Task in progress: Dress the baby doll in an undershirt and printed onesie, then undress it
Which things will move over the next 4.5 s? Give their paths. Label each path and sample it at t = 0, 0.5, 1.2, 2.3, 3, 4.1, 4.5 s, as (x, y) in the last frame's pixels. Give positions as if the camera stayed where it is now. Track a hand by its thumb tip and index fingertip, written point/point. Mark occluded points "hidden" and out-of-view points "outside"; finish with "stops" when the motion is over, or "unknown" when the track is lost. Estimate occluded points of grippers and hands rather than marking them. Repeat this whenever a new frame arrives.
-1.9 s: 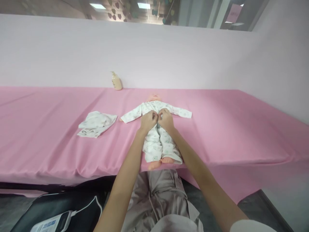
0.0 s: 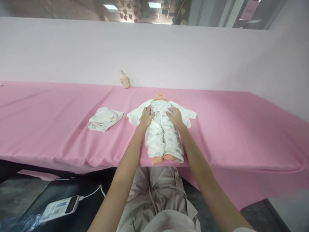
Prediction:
printed baby pants: (163, 134) (162, 142) (164, 144) (164, 159) (173, 193) (183, 162) (205, 169)
left hand: (154, 113)/(152, 106) (154, 129)/(155, 128) (158, 168)/(157, 138) (159, 165)/(159, 161) (148, 207)/(154, 180) (141, 157)/(141, 157) (179, 173)/(179, 157)
right hand: (167, 112)/(167, 109) (169, 129)/(170, 121) (173, 153)/(173, 130) (172, 158)/(167, 149) (200, 195)/(197, 187) (222, 146)/(215, 143) (221, 151)/(215, 150)

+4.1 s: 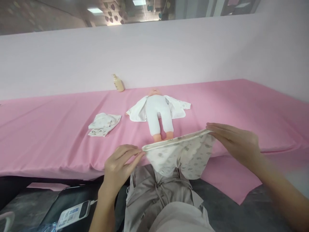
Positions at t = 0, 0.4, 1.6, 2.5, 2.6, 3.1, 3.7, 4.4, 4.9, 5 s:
printed baby pants: (179, 153) (199, 157) (173, 154) (179, 164) (179, 167) (182, 182) (185, 163) (172, 171) (151, 173) (148, 162)
left hand: (140, 154)/(140, 154) (179, 164)/(177, 150) (154, 142)/(148, 143) (181, 192)/(183, 179) (183, 191)/(183, 173) (177, 178)/(173, 176) (173, 172)/(174, 169) (165, 177)/(168, 163) (127, 176)/(147, 163) (120, 183)/(140, 166)
right hand: (213, 133)/(208, 131) (211, 138)/(206, 138) (199, 134)/(192, 134) (183, 182)/(183, 175) (187, 177)/(185, 173) (202, 178)/(195, 177) (182, 147)/(179, 140) (180, 148)/(174, 142) (164, 173)/(147, 173) (154, 152)/(141, 153)

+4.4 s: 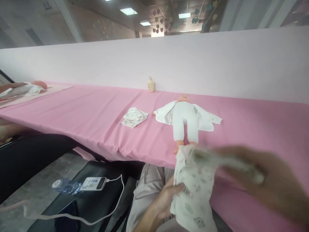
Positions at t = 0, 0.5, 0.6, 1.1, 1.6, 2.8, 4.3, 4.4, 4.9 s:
printed baby pants: (196, 184) (173, 177) (171, 164) (138, 90) (145, 106) stops
left hand: (186, 187)/(189, 174) (153, 170)/(173, 165) (146, 174)/(166, 166) unknown
right hand: (219, 164)/(213, 155) (189, 183)/(172, 175) (182, 157)/(168, 154) (137, 96)/(138, 91) (174, 106)/(174, 105) (169, 111)/(169, 105) (175, 106)/(177, 101) (176, 106)/(177, 101) (195, 110)/(194, 108)

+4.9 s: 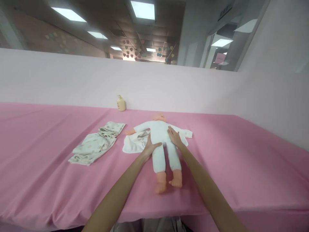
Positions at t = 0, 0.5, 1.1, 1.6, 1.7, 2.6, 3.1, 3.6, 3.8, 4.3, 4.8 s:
baby doll: (161, 135) (161, 134) (158, 130) (146, 125) (144, 125) (143, 124) (136, 122) (137, 123) (138, 123) (143, 127) (143, 127)
printed baby shirt: (180, 136) (181, 137) (176, 134) (170, 137) (168, 138) (162, 141) (162, 141) (162, 140) (164, 142) (181, 182) outside
left hand: (162, 143)/(153, 131) (159, 143)/(150, 131) (152, 139)/(148, 127) (140, 135)/(137, 124) (139, 134)/(136, 123) (137, 135)/(134, 124) unknown
right hand: (169, 130)/(168, 127) (172, 137)/(173, 130) (179, 136)/(181, 129) (183, 137)/(185, 132) (175, 136)/(177, 130) (149, 126)/(146, 129) (141, 123)/(140, 124) (166, 132)/(165, 129) (174, 139)/(172, 138) unknown

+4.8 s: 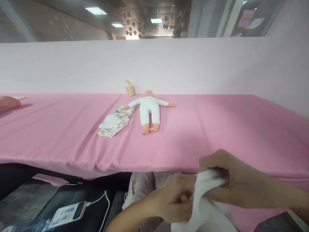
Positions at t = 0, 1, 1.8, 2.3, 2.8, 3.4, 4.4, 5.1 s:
printed baby shirt: (205, 203) (173, 169) (176, 170) (189, 212) (178, 199) (166, 167) (178, 190) (152, 174)
left hand: (201, 201)/(202, 205) (140, 177)/(140, 184) (152, 165)/(161, 164) (159, 211)/(142, 208) (151, 197)/(163, 195) (158, 145)/(156, 149) (173, 175)/(174, 165) (142, 153)/(139, 152)
right hand: (207, 188)/(221, 185) (207, 154)/(205, 159) (208, 162)/(198, 163) unknown

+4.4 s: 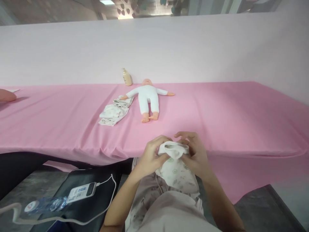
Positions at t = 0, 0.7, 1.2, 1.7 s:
printed baby shirt: (176, 166) (152, 154) (148, 149) (164, 137)
left hand: (171, 153)/(172, 146) (142, 136)/(140, 135) (136, 132)/(134, 132) (139, 121)/(140, 122)
right hand: (176, 150)/(181, 138) (165, 165)/(163, 164) (168, 158)/(164, 151) (189, 124)/(189, 124)

